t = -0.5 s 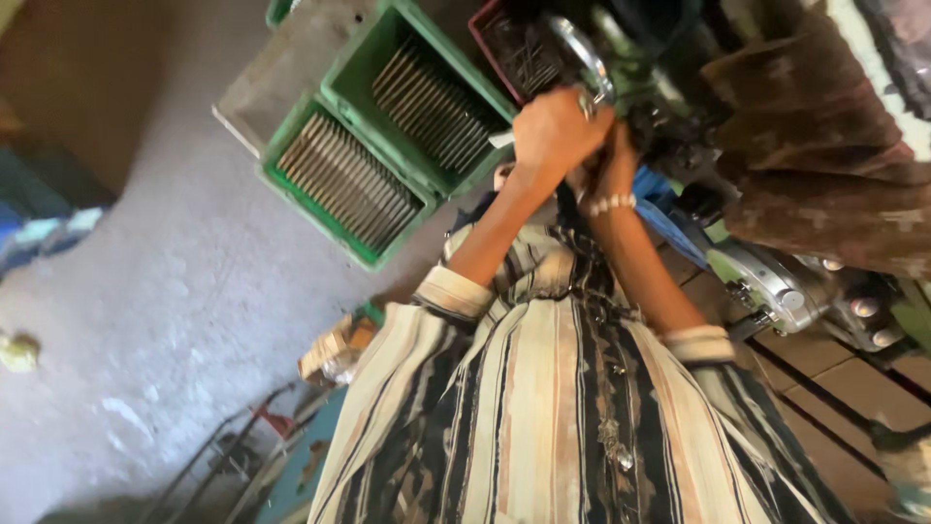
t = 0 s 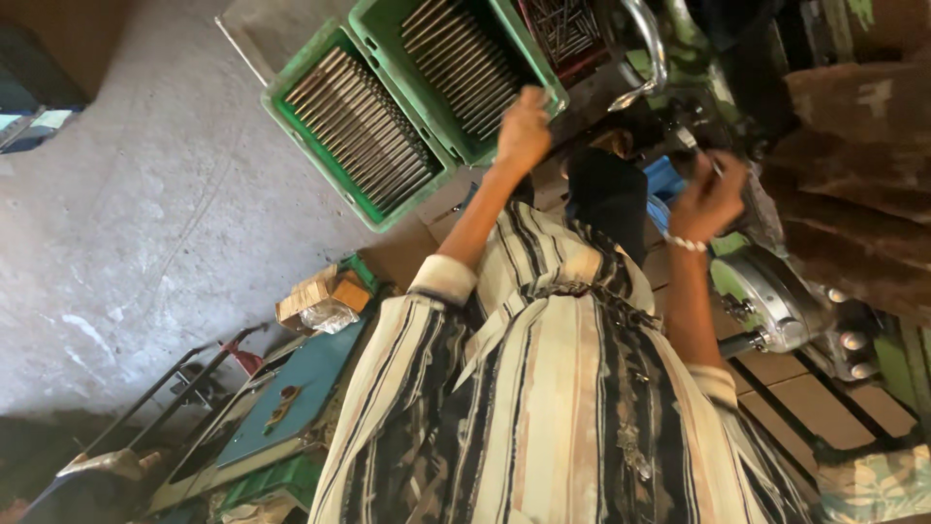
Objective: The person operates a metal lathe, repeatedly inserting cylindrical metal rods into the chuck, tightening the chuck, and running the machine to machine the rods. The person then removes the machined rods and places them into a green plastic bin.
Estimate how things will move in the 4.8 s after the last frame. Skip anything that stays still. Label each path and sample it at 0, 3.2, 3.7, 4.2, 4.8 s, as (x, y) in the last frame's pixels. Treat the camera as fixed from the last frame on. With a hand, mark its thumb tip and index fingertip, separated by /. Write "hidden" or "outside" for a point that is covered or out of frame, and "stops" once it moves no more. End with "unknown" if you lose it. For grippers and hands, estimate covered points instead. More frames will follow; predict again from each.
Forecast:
metal drive collar with screw: (688, 140) (698, 207) (704, 219) (690, 216) (722, 160)
right hand: (703, 154)/(711, 157) (710, 201)/(717, 199) (713, 209)/(721, 208) (702, 211)/(710, 208) (739, 198)/(747, 201)

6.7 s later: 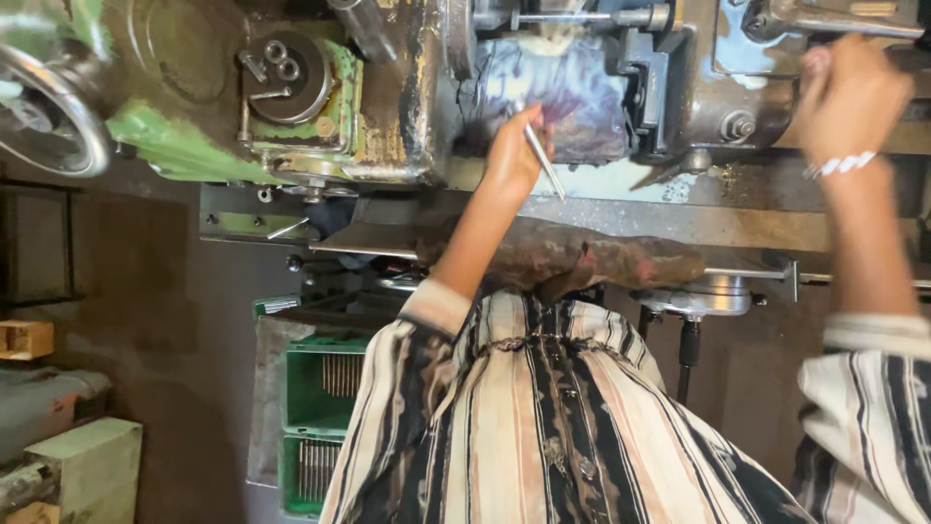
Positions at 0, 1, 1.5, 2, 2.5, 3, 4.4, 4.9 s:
steel rod: (540, 151) (592, 59) (587, 24) (594, 11) outside outside outside outside
steel rod: (560, 17) (573, 42) (587, 41) (593, 29) (578, 8) outside (565, 38) (499, 178)
metal drive collar with screw: (518, 109) (541, 54) (549, 21) (553, 8) outside outside outside hidden
metal drive collar with screw: (515, 17) (549, 33) (535, 59) (537, 48) (523, 27) (524, 32) (519, 26) (507, 160)
tailstock lever with black knob: (836, 23) outside outside outside outside outside stops
left hand: (542, 97)/(542, 99) (557, 4)/outside (555, 0)/(545, 6) outside outside outside outside (531, 163)/(492, 146)
right hand: (800, 69)/(814, 77) (901, 10)/outside (896, 14)/outside (913, 4)/outside (921, 2)/outside (903, 21)/(928, 20) outside (670, 235)/(682, 236)

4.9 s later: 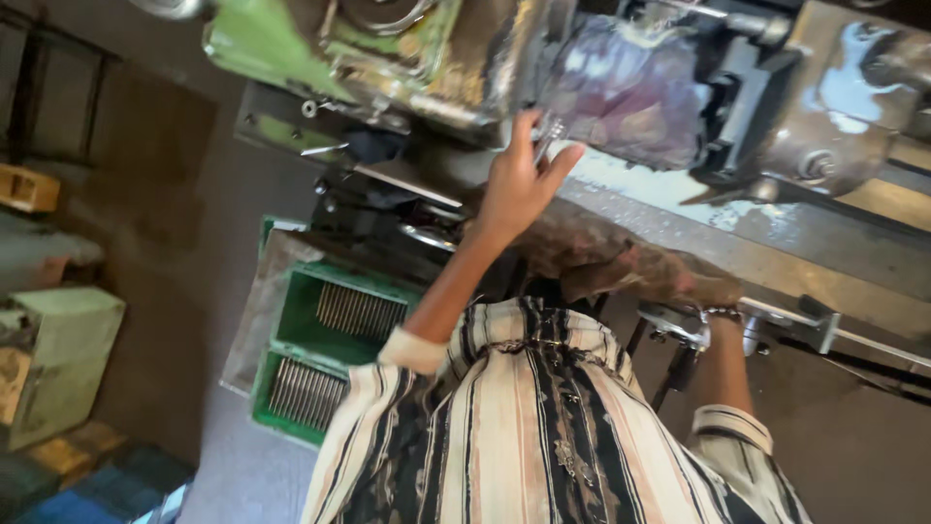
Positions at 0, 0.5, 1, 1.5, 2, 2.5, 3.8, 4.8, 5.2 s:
steel rod: (541, 146) (435, 274) (427, 330) (421, 344) (350, 344) (354, 346) hidden hidden hidden
steel rod: hidden hidden hidden hidden hidden hidden (325, 393) (393, 394) (408, 431)
metal drive collar with screw: (553, 131) (443, 270) (474, 335) (425, 306) (543, 302) (546, 343) (497, 322) (409, 377) (481, 449)
left hand: (573, 143)/(541, 116) (467, 257)/(444, 275) (469, 338)/(452, 331) (409, 291)/(434, 308) (355, 334)/(347, 313) (355, 337)/(357, 324) (324, 392)/(319, 377) (398, 399)/(399, 374) (464, 486)/(474, 456)
right hand: (679, 260)/(690, 264) (507, 246)/(493, 264) (481, 319)/(492, 328) (426, 310)/(434, 304) (547, 299)/(552, 294) (554, 341)/(560, 341) (506, 319)/(507, 315) (457, 386)/(453, 377) (507, 432)/(491, 432)

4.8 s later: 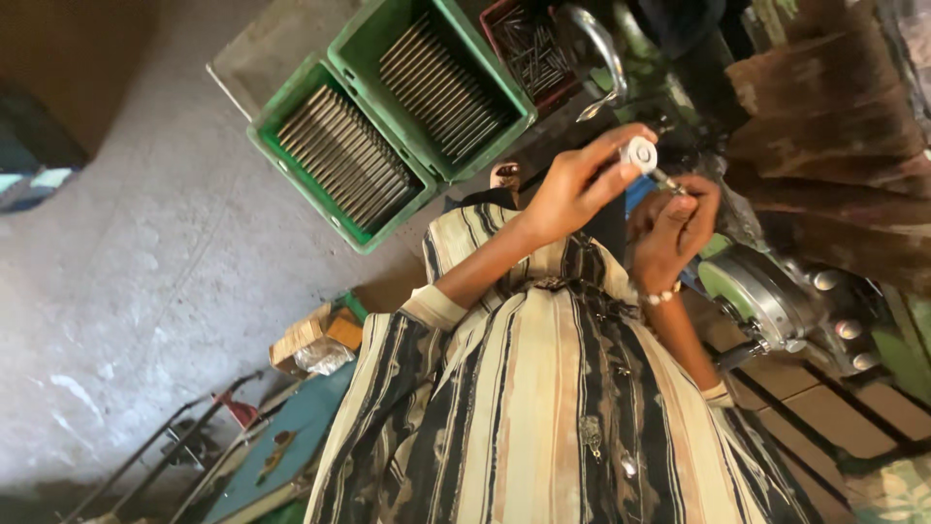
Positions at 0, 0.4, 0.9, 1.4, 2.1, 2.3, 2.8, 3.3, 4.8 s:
steel rod: (626, 160) (573, 217) (579, 168) (590, 213) (672, 182) (716, 173) (857, 140) outside outside
metal drive collar with screw: (640, 154) (616, 281) (628, 262) (631, 162) (711, 169) (759, 160) (915, 119) outside outside
left hand: (640, 169)/(647, 141) (612, 305)/(650, 281) (643, 259)/(670, 235) (639, 164)/(624, 177) (721, 193)/(692, 200) (757, 181)/(721, 193) (907, 147)/(864, 157) outside outside
right hand: (689, 198)/(673, 188) (627, 281)/(605, 273) (615, 256)/(609, 262) (652, 202)/(678, 198) (732, 227)/(744, 223) (783, 204)/(807, 208) outside outside outside

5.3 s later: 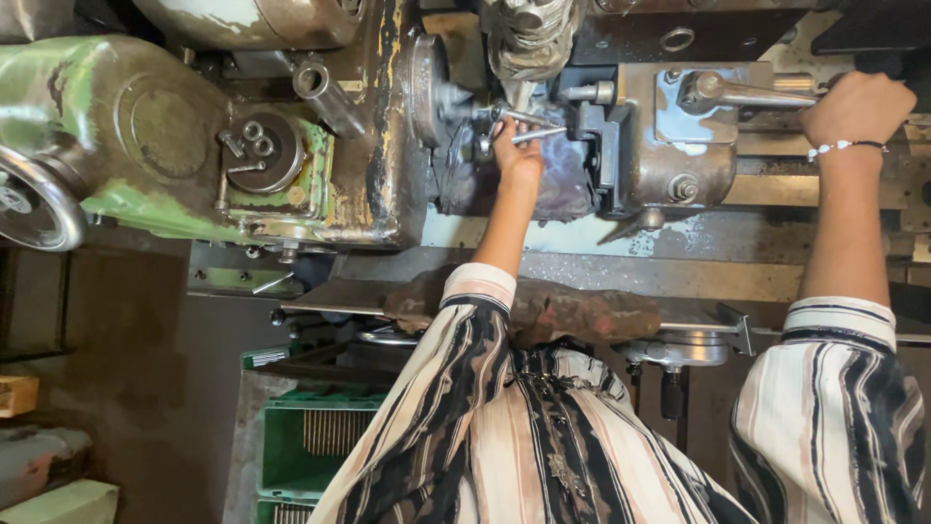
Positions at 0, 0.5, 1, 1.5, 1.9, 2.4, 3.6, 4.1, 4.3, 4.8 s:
steel rod: (532, 135) (528, 124) (530, 124) (512, 111) (508, 109) (510, 114) (337, 412) (293, 502) (284, 509) (310, 518)
steel rod: (529, 118) (528, 107) (530, 108) (515, 95) (513, 92) (516, 95) hidden hidden hidden hidden
metal drive collar with screw: (486, 144) (481, 131) (485, 132) (468, 122) (463, 126) (465, 128) (361, 388) (368, 449) (385, 476) (414, 487)
metal drive collar with screw: (498, 111) (493, 101) (495, 102) (477, 92) (470, 94) (471, 96) hidden hidden hidden hidden
tailstock lever with black knob: (768, 96) (767, 90) (767, 92) (765, 87) (748, 113) (764, 98) hidden hidden hidden hidden
left hand: (503, 91)/(495, 92) (499, 81)/(493, 83) (497, 83)/(494, 84) (477, 73)/(478, 73) (473, 78)/(477, 76) (469, 80)/(483, 79) (385, 373)/(378, 387) (366, 444)/(349, 460) (375, 474)/(360, 486) (399, 502)/(379, 504)
right hand: (810, 104)/(836, 105) (814, 97)/(839, 100) (799, 105)/(837, 102) (809, 100)/(832, 102) (790, 140)/(815, 140) (803, 123)/(846, 104) (487, 401)/(485, 390) (405, 408)/(406, 424) (410, 433)/(414, 454) (421, 461)/(441, 466)

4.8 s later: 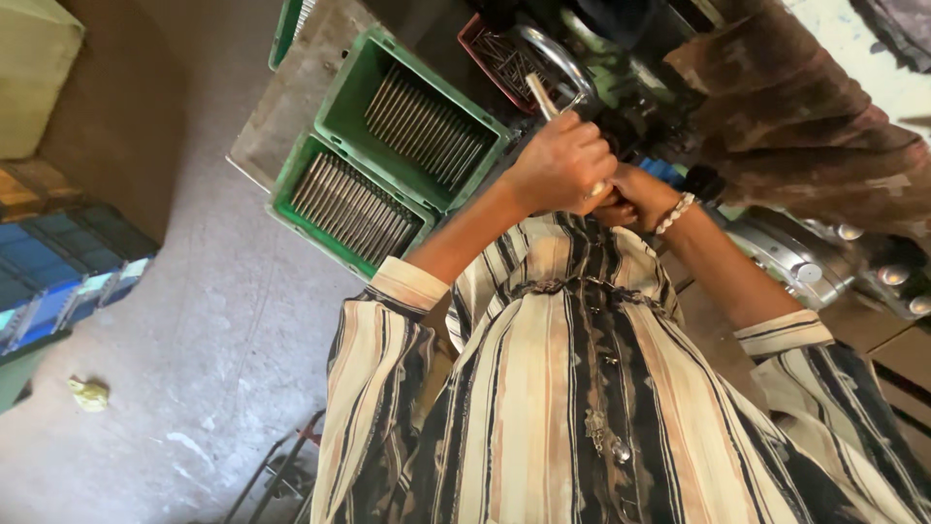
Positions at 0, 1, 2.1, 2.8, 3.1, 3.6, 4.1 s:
steel rod: (559, 125) (527, 133) (425, 127) hidden hidden hidden hidden
steel rod: hidden hidden hidden (395, 222) (401, 218) (576, 182) (590, 187)
metal drive collar with screw: (598, 188) (587, 116) (655, 189) (660, 184) (622, 178) (606, 142) (601, 179)
left hand: (605, 187)/(590, 173) (602, 116)/(580, 127) (436, 127)/(435, 97) (411, 215)/(416, 205) (410, 197)/(402, 190) (592, 153)/(605, 146) (600, 183)/(607, 167)
right hand: (590, 174)/(613, 191) (614, 130)/(599, 146) (670, 188)/(674, 184) (664, 174)/(671, 172) (635, 179)/(639, 173) (644, 155)/(645, 152) (648, 202)/(644, 199)

